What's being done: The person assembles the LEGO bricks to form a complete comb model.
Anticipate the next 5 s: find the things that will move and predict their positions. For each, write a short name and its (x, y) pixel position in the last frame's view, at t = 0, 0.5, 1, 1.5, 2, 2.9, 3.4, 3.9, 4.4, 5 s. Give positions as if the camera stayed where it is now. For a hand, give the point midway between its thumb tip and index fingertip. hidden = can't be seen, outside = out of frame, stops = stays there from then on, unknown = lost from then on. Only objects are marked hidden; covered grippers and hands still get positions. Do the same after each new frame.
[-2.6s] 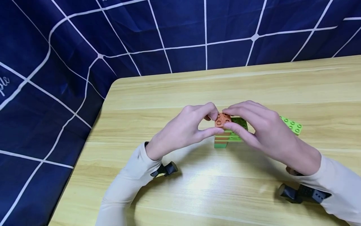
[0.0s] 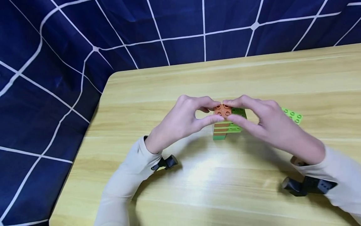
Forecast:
lime green 2x4 LEGO plate: (289, 116) (285, 117) (285, 118) (279, 119) (278, 120) (274, 119) (270, 123) (267, 123) stops
right hand: (233, 111) (280, 117) (285, 121) (286, 123) (287, 123) (281, 122) (276, 126) (274, 126) stops

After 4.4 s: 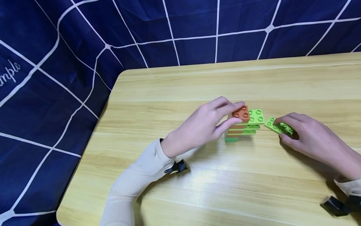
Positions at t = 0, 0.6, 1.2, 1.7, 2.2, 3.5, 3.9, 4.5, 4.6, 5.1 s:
lime green 2x4 LEGO plate: (279, 127) (278, 126) (276, 127) (275, 127) (274, 127) (273, 128) (272, 129) (270, 130) (271, 130) (278, 115)
right hand: (286, 131) (285, 130) (283, 130) (282, 130) (282, 130) (278, 130) (277, 130) (276, 132) (276, 131) (282, 117)

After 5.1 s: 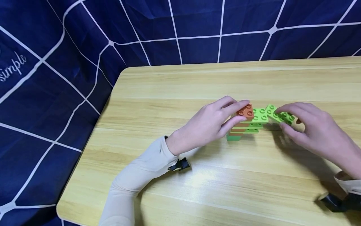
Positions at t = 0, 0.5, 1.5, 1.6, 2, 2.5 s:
lime green 2x4 LEGO plate: (280, 115) (267, 102) (255, 108) (255, 108) (256, 107) hidden
left hand: (253, 111) (248, 103) (255, 109) stops
right hand: (285, 117) (276, 105) (269, 117) stops

